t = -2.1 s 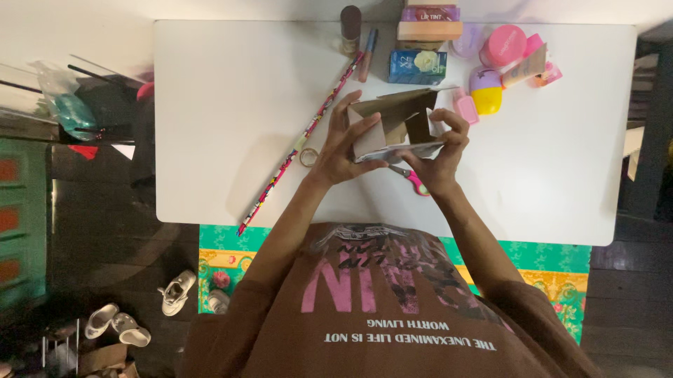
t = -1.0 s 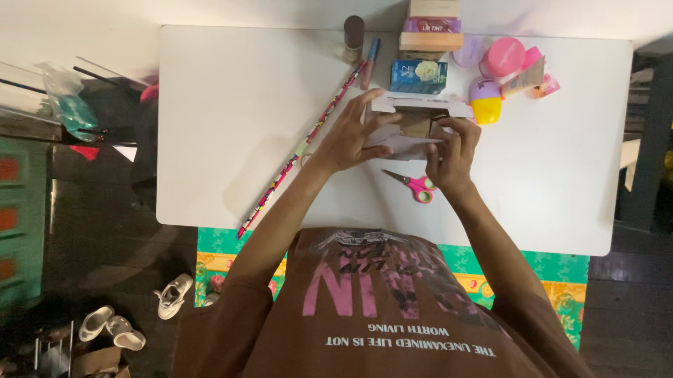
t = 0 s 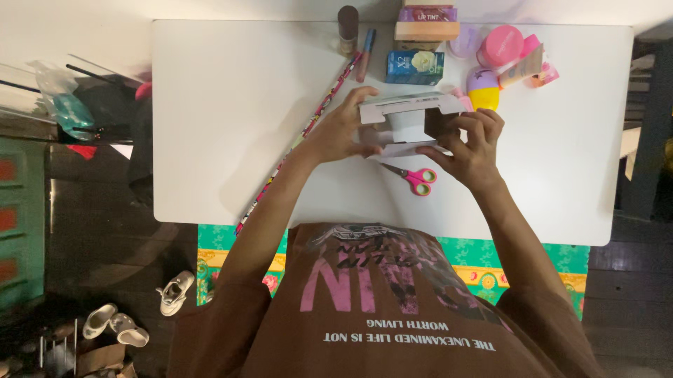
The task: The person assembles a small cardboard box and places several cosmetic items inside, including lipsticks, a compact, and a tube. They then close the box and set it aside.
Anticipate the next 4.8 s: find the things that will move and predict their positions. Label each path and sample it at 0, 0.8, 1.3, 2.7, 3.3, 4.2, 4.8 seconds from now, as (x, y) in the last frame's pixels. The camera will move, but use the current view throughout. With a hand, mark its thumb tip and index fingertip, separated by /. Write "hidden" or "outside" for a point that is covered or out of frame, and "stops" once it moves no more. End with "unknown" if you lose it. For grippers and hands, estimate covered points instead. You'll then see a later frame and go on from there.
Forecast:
small cardboard box: (407, 124) (399, 111) (400, 112) (399, 117) (390, 130) (393, 134) (401, 136)
left hand: (381, 154)/(381, 125) (379, 135)/(360, 126) (377, 106)/(366, 100) (397, 125)/(413, 87) (372, 142)/(388, 125) (385, 186)/(390, 130) (394, 158)/(370, 105)
right hand: (419, 151)/(443, 145) (421, 145)/(427, 132) (412, 148)/(410, 143) (412, 147)/(415, 140) (392, 181)/(398, 147) (387, 181)/(430, 138) (400, 167)/(410, 138)

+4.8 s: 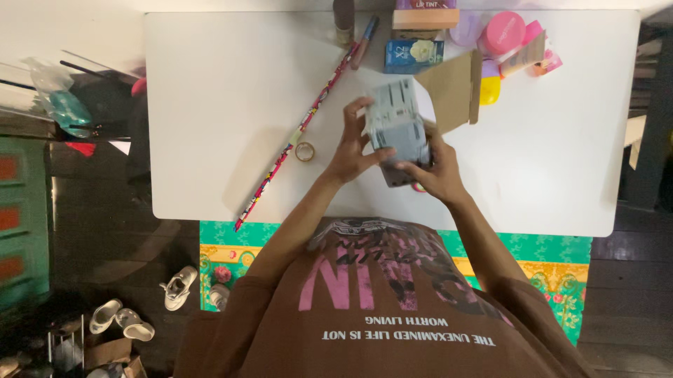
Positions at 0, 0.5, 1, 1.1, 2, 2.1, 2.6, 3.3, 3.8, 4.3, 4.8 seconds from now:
small cardboard box: (402, 128) (396, 105) (404, 106) (405, 106) (393, 109) (393, 116) (392, 122) (399, 122) (396, 125) (397, 128) (402, 124)
round pink jar: (503, 33) (503, 33) (503, 33) (503, 33) (503, 33) (503, 33) (503, 33) (485, 28) (401, 130) (414, 134) (414, 134)
left hand: (395, 152)/(369, 97) (380, 131)/(373, 101) (358, 125)/(349, 96) (367, 121)/(350, 94) (361, 114)/(361, 75) (364, 115)/(368, 81) (397, 150)/(373, 104) (395, 177)/(375, 100) (393, 174)/(375, 102) (395, 176)/(376, 103) (399, 175)/(380, 103)
right hand: (400, 160)/(411, 129) (381, 156)/(378, 140) (414, 120)/(456, 92) (422, 117)/(457, 89) (395, 150)/(415, 103) (403, 127)/(418, 89) (411, 106)/(412, 92) (476, 59)/(499, 18) (394, 152)/(405, 122) (453, 73)/(460, 75) (477, 27)/(485, 18)

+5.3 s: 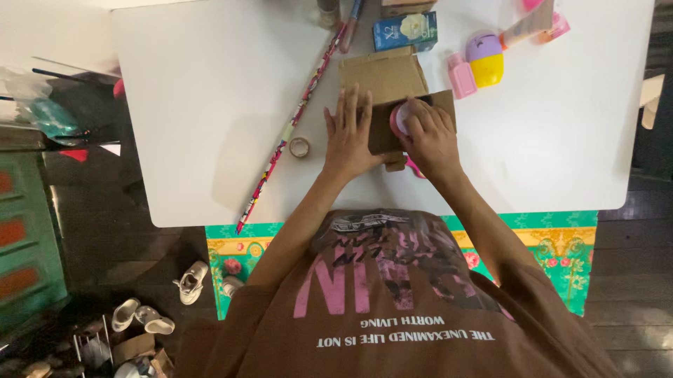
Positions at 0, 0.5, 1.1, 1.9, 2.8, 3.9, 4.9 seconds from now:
purple and yellow capsule container: (485, 59) (479, 61) (463, 86) (367, 138) stops
small pink bottle: (461, 77) (461, 77) (461, 77) (461, 77) (435, 63) (390, 117) (392, 126)
left hand: (396, 162)/(366, 92) (380, 155)/(350, 108) (381, 148)/(350, 104) (384, 164)/(355, 104) (375, 166)/(354, 109) (376, 163)/(358, 104) (383, 152)/(354, 101)
right hand: (399, 128)/(407, 115) (465, 72)/(493, 60) (457, 102)/(475, 65) (370, 146)/(381, 140) (433, 70)/(446, 79) (389, 124)/(392, 116) (504, 26)/(541, 5)

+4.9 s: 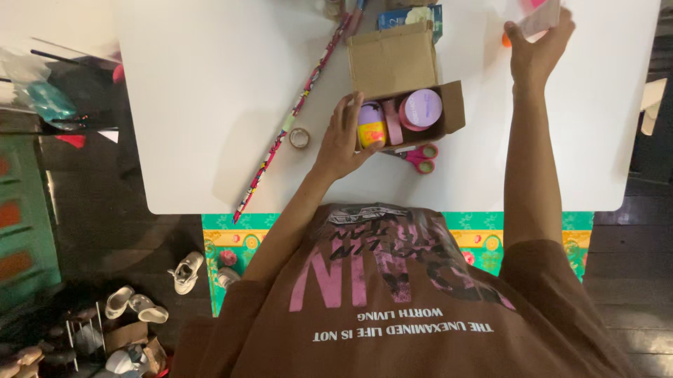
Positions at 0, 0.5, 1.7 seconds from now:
beige tube with orange cap: (536, 22) (397, 99) (409, 140)
left hand: (383, 145)/(355, 92) (385, 154)/(355, 92) (389, 144)/(393, 134)
right hand: (510, 23)/(548, 2) (390, 104)/(395, 103) (441, 131)/(437, 130)

